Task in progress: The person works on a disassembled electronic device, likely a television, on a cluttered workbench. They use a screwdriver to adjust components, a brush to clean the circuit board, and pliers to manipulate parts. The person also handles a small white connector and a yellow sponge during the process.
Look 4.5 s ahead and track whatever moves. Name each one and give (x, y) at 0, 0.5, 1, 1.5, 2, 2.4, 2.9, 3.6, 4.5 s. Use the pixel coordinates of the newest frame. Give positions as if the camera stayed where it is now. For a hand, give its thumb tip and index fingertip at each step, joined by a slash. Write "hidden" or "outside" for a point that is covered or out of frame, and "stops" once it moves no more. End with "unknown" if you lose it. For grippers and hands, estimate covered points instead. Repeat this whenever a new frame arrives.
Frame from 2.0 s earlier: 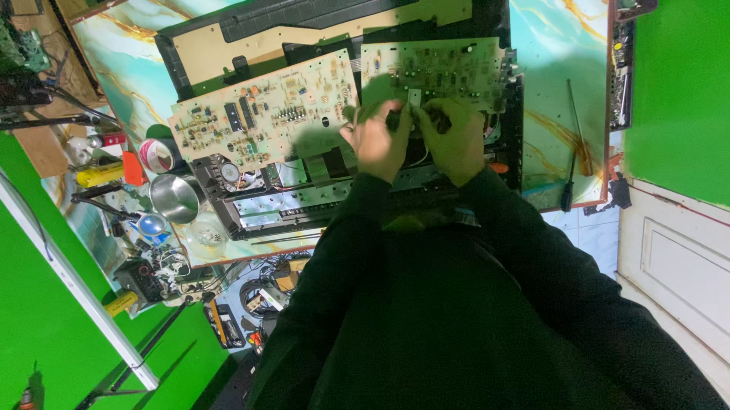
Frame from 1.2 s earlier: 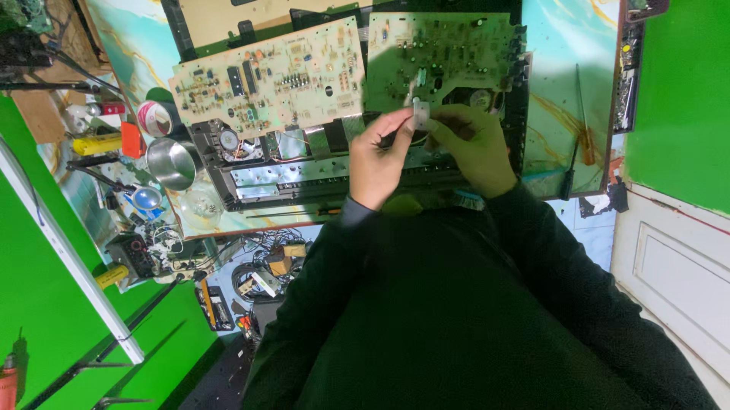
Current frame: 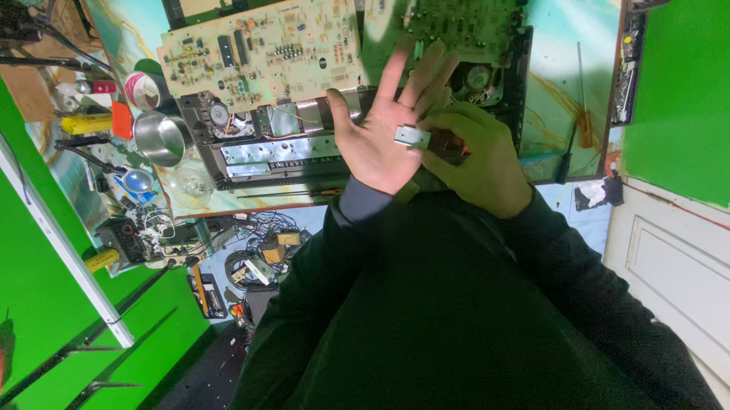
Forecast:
small white rectangular metal piece: (412, 137) (420, 125) (398, 144) (336, 174) (225, 254) (193, 260) (176, 218) (187, 168) hidden
left hand: (321, 80)/(406, 38) (336, 92)/(415, 55) (332, 97)/(402, 65) (264, 148)/(321, 111) (152, 251)/(188, 218) (154, 258)/(178, 233) (133, 218)/(163, 201) (166, 175)/(172, 167) (143, 191)/(145, 201)
right hand: (418, 154)/(424, 120) (436, 133)/(431, 120) (399, 163)/(409, 137) (329, 209)/(320, 170) (204, 283)/(191, 266) (175, 286)/(161, 270) (158, 233)/(144, 227) (157, 181)/(158, 169) (148, 201)/(133, 189)

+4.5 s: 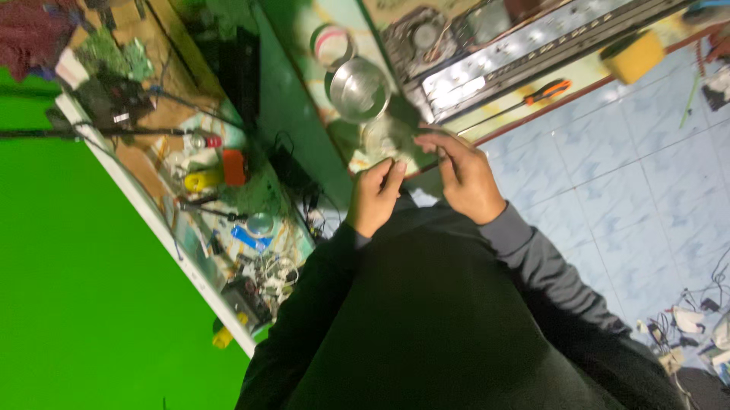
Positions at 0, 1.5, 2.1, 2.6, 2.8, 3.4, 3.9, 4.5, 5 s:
left hand: (404, 162)/(399, 178) (683, 12)/(666, 40) outside outside outside outside (497, 20)/(484, 29) (473, 22)/(469, 28) (474, 21)/(474, 30)
right hand: (445, 151)/(428, 141) outside outside outside outside outside outside outside outside

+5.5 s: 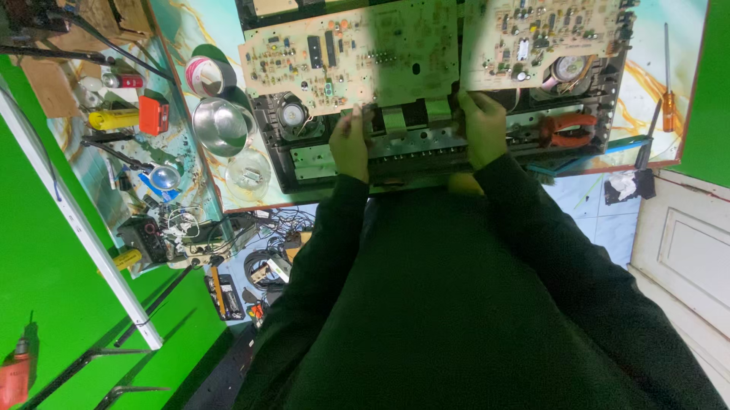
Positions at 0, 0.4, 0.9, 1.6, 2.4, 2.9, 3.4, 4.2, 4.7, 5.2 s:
shorter circuit board with capacitors: (536, 36) (536, 36) (536, 36) (536, 36) (533, 35) (545, 36) (545, 38) (550, 30) stops
left hand: (354, 116)/(363, 118) (303, 106)/(303, 104) (317, 118)/(316, 113) (290, 116)/(291, 115) (441, 118)/(435, 120) (439, 124)/(440, 132) (440, 128)/(439, 128) (475, 141)/(468, 154) (472, 111)/(468, 99) (466, 89)/(465, 84)
right hand: (463, 94)/(455, 100) (445, 111)/(443, 107) (447, 95)/(441, 98) (476, 107)/(470, 109) (534, 83)/(536, 75) (539, 84)/(537, 70) (541, 90)/(540, 80) (570, 110)/(560, 119) (574, 72)/(567, 67) (557, 63)/(553, 65)

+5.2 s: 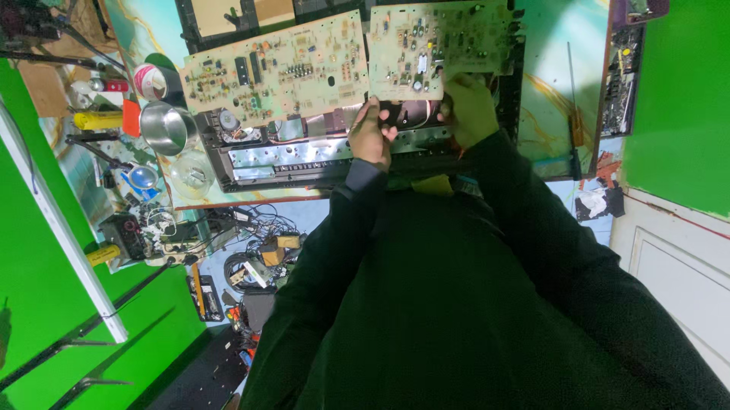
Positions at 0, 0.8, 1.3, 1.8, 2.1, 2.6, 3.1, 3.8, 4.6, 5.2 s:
yellow sponge: (431, 186) (431, 186) (431, 186) (431, 186) (428, 188) (430, 182) (419, 175) (417, 161) (471, 140) (468, 113)
left hand: (373, 101)/(376, 97) (379, 106)/(383, 105) (381, 123)/(388, 144) (399, 170)/(394, 171) (416, 189)/(404, 190) (413, 186)/(407, 186) (398, 187)/(392, 188) (403, 210)/(394, 183) (488, 180)/(477, 157) (471, 170)/(456, 143)
right hand: (447, 79)/(444, 81) (448, 86)/(445, 97) (451, 103)/(451, 112) (449, 162)/(454, 157) (444, 197)/(454, 187) (445, 191)/(449, 184) (445, 184)/(449, 182) (428, 199)/(437, 188) (527, 176)/(526, 141) (506, 136)/(514, 109)

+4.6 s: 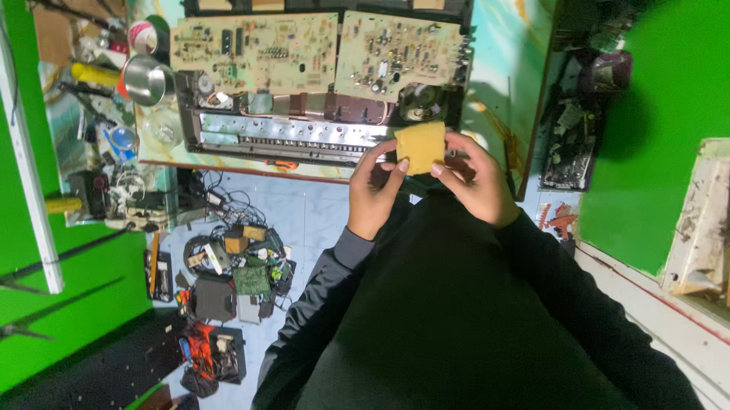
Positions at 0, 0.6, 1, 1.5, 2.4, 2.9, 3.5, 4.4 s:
yellow sponge: (420, 148) (413, 120) (473, 136) (467, 150) (464, 141) stops
blue-handled brush: hidden hidden hidden hidden (451, 176) (401, 143) (350, 89) (357, 105)
left hand: (403, 167)/(396, 145) (387, 154)/(376, 127) (443, 170)/(446, 152) (447, 176)/(444, 177) (435, 184)/(439, 170) (362, 146)/(363, 129) (307, 92)/(331, 93) (283, 80)/(328, 88)
right hand: (437, 169)/(441, 138) (428, 134)/(438, 111) (485, 144)/(495, 139) (482, 168)/(486, 159) (451, 178)/(447, 167) (373, 148)/(371, 137) (339, 82)/(335, 67) (352, 93)/(346, 84)

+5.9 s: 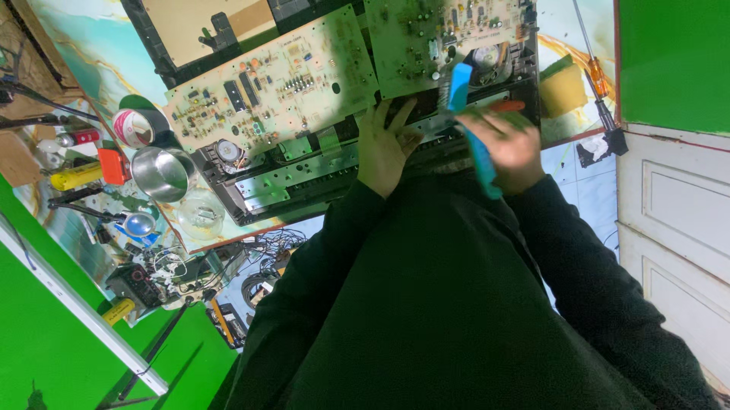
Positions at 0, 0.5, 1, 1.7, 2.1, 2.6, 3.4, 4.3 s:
blue-handled brush: (471, 134) (506, 116) (508, 113) (489, 132) (449, 149) (464, 150) stops
left hand: (369, 108)/(389, 95) (396, 109)/(396, 95) (415, 110)/(396, 95) (442, 139)/(425, 127) (412, 158)/(388, 152) (435, 149)/(427, 158) (452, 89)/(440, 71) (451, 84)/(447, 60)
right hand: (466, 127)/(462, 116) (493, 120)/(493, 107) (508, 121)/(499, 93) (530, 138)/(521, 119) (503, 150)/(498, 137) (501, 123)/(500, 119) (465, 67)/(467, 56) (459, 74)/(454, 62)

